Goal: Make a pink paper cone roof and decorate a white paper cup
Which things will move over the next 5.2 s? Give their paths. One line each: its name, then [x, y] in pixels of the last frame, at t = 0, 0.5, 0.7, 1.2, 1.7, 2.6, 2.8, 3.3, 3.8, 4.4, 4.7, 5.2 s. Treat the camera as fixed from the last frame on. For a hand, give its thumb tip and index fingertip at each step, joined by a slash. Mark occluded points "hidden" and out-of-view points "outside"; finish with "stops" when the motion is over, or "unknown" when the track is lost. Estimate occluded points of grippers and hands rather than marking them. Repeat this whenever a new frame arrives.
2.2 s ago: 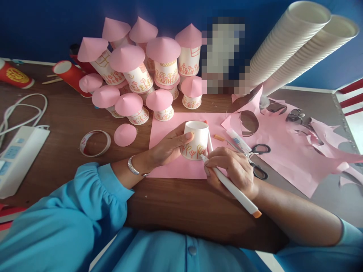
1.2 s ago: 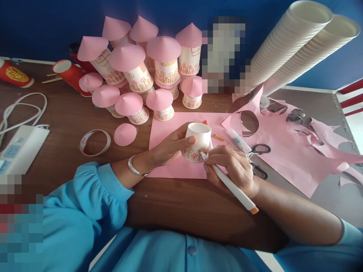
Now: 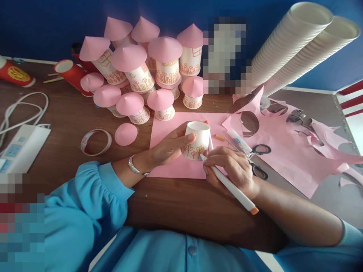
white marker with orange end: [229, 184] [229, 184] [238, 190] [226, 187] [233, 184] [230, 182] [230, 182] [230, 180] [231, 182] [232, 181] [233, 181] [230, 184]
right hand: [208, 161]/[205, 167] [208, 162]/[206, 168] [211, 168]/[211, 170] [201, 175]/[201, 171] [209, 166]/[208, 166] [207, 162]/[205, 165] [207, 162]/[206, 165] [208, 160]/[206, 163] [208, 160]/[207, 165] [210, 158]/[209, 163] [211, 157]/[210, 163] [208, 161]/[207, 167]

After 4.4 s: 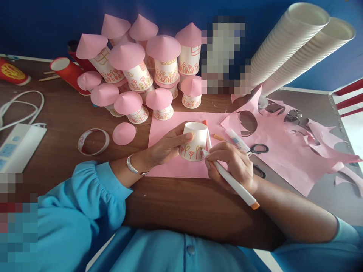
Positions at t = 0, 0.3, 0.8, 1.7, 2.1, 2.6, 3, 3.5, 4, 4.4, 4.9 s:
white marker with orange end: [230, 180] [231, 180] [228, 183] [228, 184] [228, 184] [227, 184] [227, 184] [228, 184] [234, 189] [223, 184] [231, 185]
right hand: [209, 157]/[207, 162] [209, 157]/[208, 162] [206, 161]/[205, 166] [207, 161]/[205, 167] [207, 162]/[204, 165] [206, 162]/[203, 168] [205, 162]/[204, 167] [206, 162]/[204, 167] [209, 170]/[207, 173] [202, 169]/[200, 171] [207, 166]/[205, 168]

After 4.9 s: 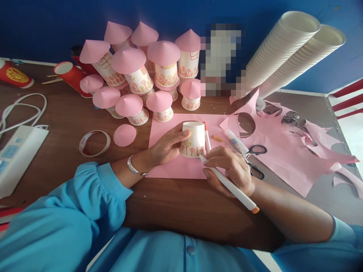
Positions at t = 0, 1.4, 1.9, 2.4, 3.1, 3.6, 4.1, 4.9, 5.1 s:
left hand: [191, 130]/[204, 127] [192, 133]/[205, 127] [193, 135]/[204, 127] [192, 133]/[205, 125] [192, 132]/[203, 127] [192, 133]/[204, 126] [194, 135]/[204, 127] [195, 139]/[205, 126] [196, 137]/[204, 126]
right hand: [206, 167]/[204, 168] [206, 160]/[204, 163] [208, 158]/[207, 162] [207, 159]/[206, 163] [207, 160]/[205, 165] stops

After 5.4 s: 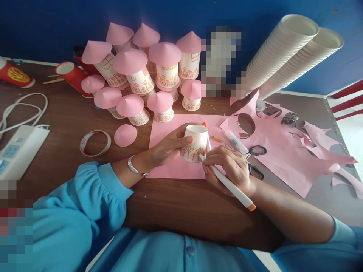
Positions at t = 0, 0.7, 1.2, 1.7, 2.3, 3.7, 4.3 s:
white marker with orange end: [227, 183] [230, 185] [223, 169] [218, 160] [217, 158] [231, 176] [228, 176]
left hand: [195, 136]/[205, 127] [191, 133]/[203, 127] [189, 131]/[201, 125] [188, 128]/[199, 124] [188, 130]/[203, 129] [190, 133]/[201, 130] [191, 134]/[202, 132]
right hand: [207, 162]/[205, 166] [206, 167]/[205, 167] [208, 158]/[202, 157] [199, 156]/[202, 150] [202, 153]/[203, 152] [210, 162]/[208, 161] [209, 161]/[206, 163]

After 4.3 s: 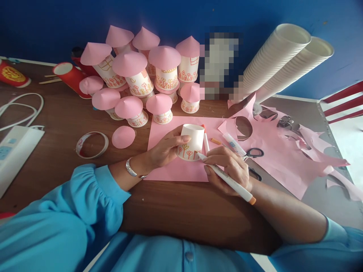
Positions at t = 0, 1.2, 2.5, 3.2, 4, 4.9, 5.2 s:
white marker with orange end: [226, 179] [226, 179] [225, 181] [226, 182] [224, 182] [223, 165] [216, 163]
left hand: [190, 136]/[201, 135] [190, 138]/[203, 131] [189, 136]/[200, 133] [191, 138]/[201, 129] [193, 140]/[203, 132] [188, 132]/[201, 127] [188, 134]/[202, 132]
right hand: [208, 164]/[204, 165] [208, 162]/[203, 164] [206, 163]/[202, 167] [207, 164]/[203, 166] [205, 165]/[201, 167] [207, 158]/[204, 154] [201, 157]/[199, 153]

